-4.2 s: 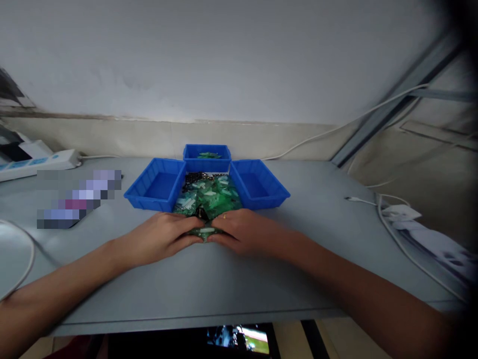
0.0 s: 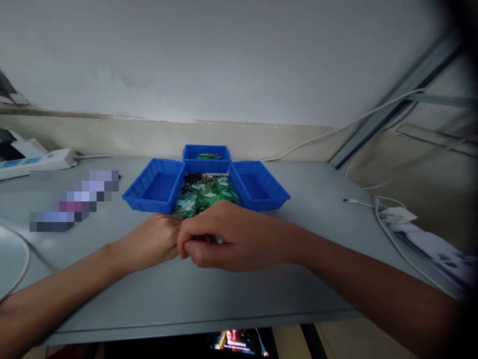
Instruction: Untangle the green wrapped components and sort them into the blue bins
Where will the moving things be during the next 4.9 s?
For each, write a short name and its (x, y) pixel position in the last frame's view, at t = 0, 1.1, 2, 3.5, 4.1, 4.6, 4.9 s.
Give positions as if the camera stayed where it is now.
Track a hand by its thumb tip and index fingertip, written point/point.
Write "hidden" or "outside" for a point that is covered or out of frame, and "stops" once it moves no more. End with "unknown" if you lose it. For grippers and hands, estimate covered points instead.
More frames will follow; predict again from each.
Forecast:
small green wrapped component bundle: (212, 239) (205, 232) (202, 233) (206, 237) stops
left hand: (197, 241)/(190, 244) (199, 239)/(190, 240) (199, 239)/(191, 240) (199, 238)/(190, 243) (195, 239)/(190, 244) (196, 239)/(196, 239) (199, 238)/(201, 237)
right hand: (193, 253)/(187, 267) (217, 226)/(215, 228) (209, 236)/(215, 232) (215, 238)/(224, 238) stops

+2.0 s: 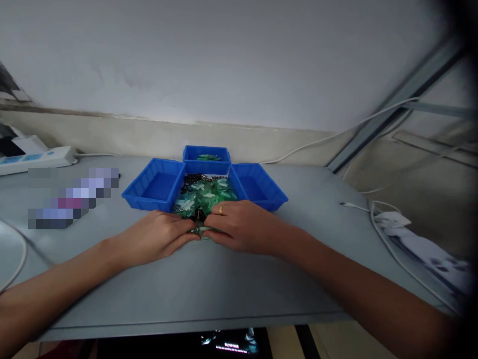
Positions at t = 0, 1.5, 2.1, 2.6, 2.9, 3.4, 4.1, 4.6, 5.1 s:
small green wrapped component bundle: (201, 231) (205, 235) (204, 234) (205, 233) (206, 234) (205, 232) (205, 235) (204, 239) (203, 241)
left hand: (198, 237)/(190, 238) (198, 237)/(189, 241) (194, 237)/(189, 242) (195, 237)/(194, 238) (198, 236)/(199, 235) (199, 239)/(201, 235) (196, 235)/(190, 239) (193, 239)/(192, 242) (195, 243)/(188, 250)
right hand: (208, 234)/(214, 231) (213, 237)/(222, 237) (211, 239)/(223, 236) (212, 238)/(223, 236) (213, 237)/(222, 236) (212, 235)/(222, 236) (211, 235)/(221, 234) (214, 241)/(223, 240) (211, 242)/(219, 239)

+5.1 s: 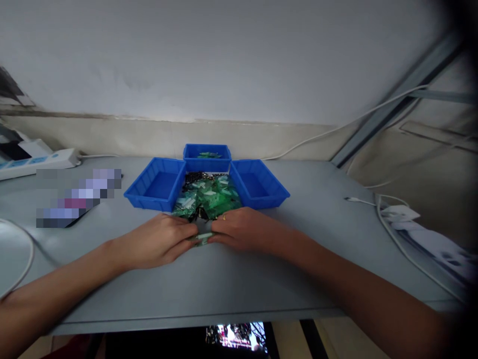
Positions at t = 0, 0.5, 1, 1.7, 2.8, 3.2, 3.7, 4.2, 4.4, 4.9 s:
small green wrapped component bundle: (204, 238) (205, 232) (204, 233) (206, 229) (205, 232) (206, 232) (205, 233) (205, 233) (205, 230) (204, 227)
left hand: (196, 240)/(189, 248) (199, 236)/(200, 230) (197, 238)/(187, 243) (198, 233)/(190, 234) (196, 233)/(187, 238) (198, 235)/(190, 235) (197, 233)/(186, 239) stops
right hand: (211, 239)/(220, 237) (212, 234)/(223, 236) (211, 237)/(222, 235) (213, 231)/(222, 233) (213, 235)/(224, 235) (212, 232)/(221, 234) (210, 233)/(222, 235) (211, 230)/(224, 236) (212, 228)/(227, 240) (212, 226)/(225, 241)

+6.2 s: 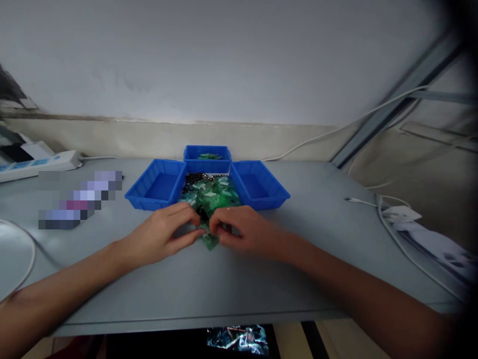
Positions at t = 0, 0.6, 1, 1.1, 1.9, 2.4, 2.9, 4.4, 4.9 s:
small green wrapped component bundle: (208, 234) (205, 239) (208, 239) (208, 234) (203, 228) (204, 228) (205, 225) (205, 223) (205, 220)
left hand: (200, 233)/(199, 231) (195, 235)/(202, 233) (195, 232)/(200, 230) (193, 229)/(198, 226) (197, 231)/(197, 229) (198, 231)/(199, 227) (197, 231)/(202, 225) (195, 228)/(201, 216) (193, 226)/(188, 230)
right hand: (220, 234)/(214, 237) (213, 250)/(213, 244) (213, 242)/(214, 243) (212, 239)/(214, 241) (210, 228)/(220, 231) (211, 229)/(221, 230) (212, 225)/(221, 226) (213, 229)/(210, 231) (214, 224)/(207, 219)

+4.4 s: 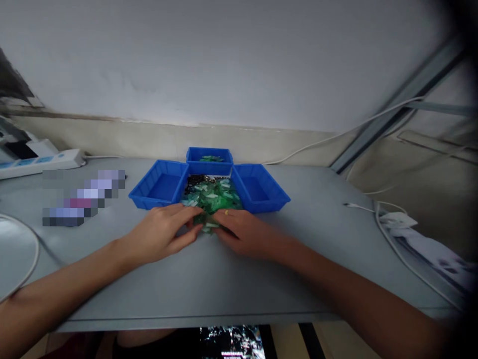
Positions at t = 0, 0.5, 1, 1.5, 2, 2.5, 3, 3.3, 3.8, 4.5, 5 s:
small green wrapped component bundle: (208, 224) (208, 221) (208, 221) (207, 227) (211, 227) (209, 230) (208, 219) (208, 222) (210, 225) (218, 225) (210, 219)
left hand: (198, 229)/(204, 217) (197, 226)/(191, 230) (199, 227)/(195, 231) (201, 234)/(206, 233) (202, 242)/(210, 235) (200, 227)/(202, 222) (195, 220)/(197, 219) (196, 225)/(197, 226) (204, 240)/(211, 236) (202, 239)/(220, 225) (201, 222)/(203, 207)
right hand: (216, 230)/(213, 232) (217, 225)/(209, 221) (217, 220)/(217, 215) (216, 225)/(216, 224) (209, 249)/(214, 231) (212, 232)/(212, 232) (218, 217)/(219, 221) (218, 215)/(226, 222) (217, 223)/(223, 227) (217, 240)/(211, 218) (218, 220)/(211, 210)

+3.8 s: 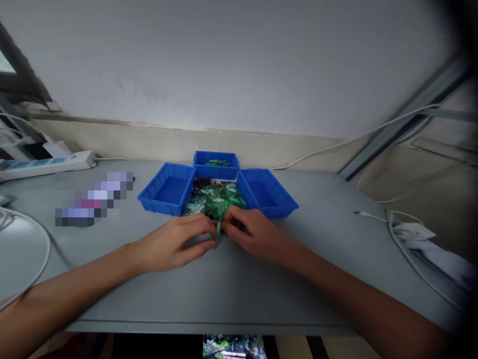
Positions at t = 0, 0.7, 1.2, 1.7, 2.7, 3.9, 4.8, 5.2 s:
small green wrapped component bundle: (217, 230) (225, 230) (218, 224) (216, 222) (214, 223) (217, 220) (216, 221) (213, 220)
left hand: (212, 245)/(219, 242) (209, 244)/(227, 230) (209, 227)/(211, 212) (208, 224)/(195, 229) (209, 231)/(206, 220) (210, 226)/(204, 229) (208, 222)/(209, 214) (205, 220)/(208, 217)
right hand: (224, 228)/(230, 233) (225, 245)/(219, 223) (226, 225)/(219, 215) (226, 222)/(222, 220) (234, 230)/(222, 229) (226, 228)/(220, 223) (236, 216)/(224, 218) (227, 223)/(223, 221)

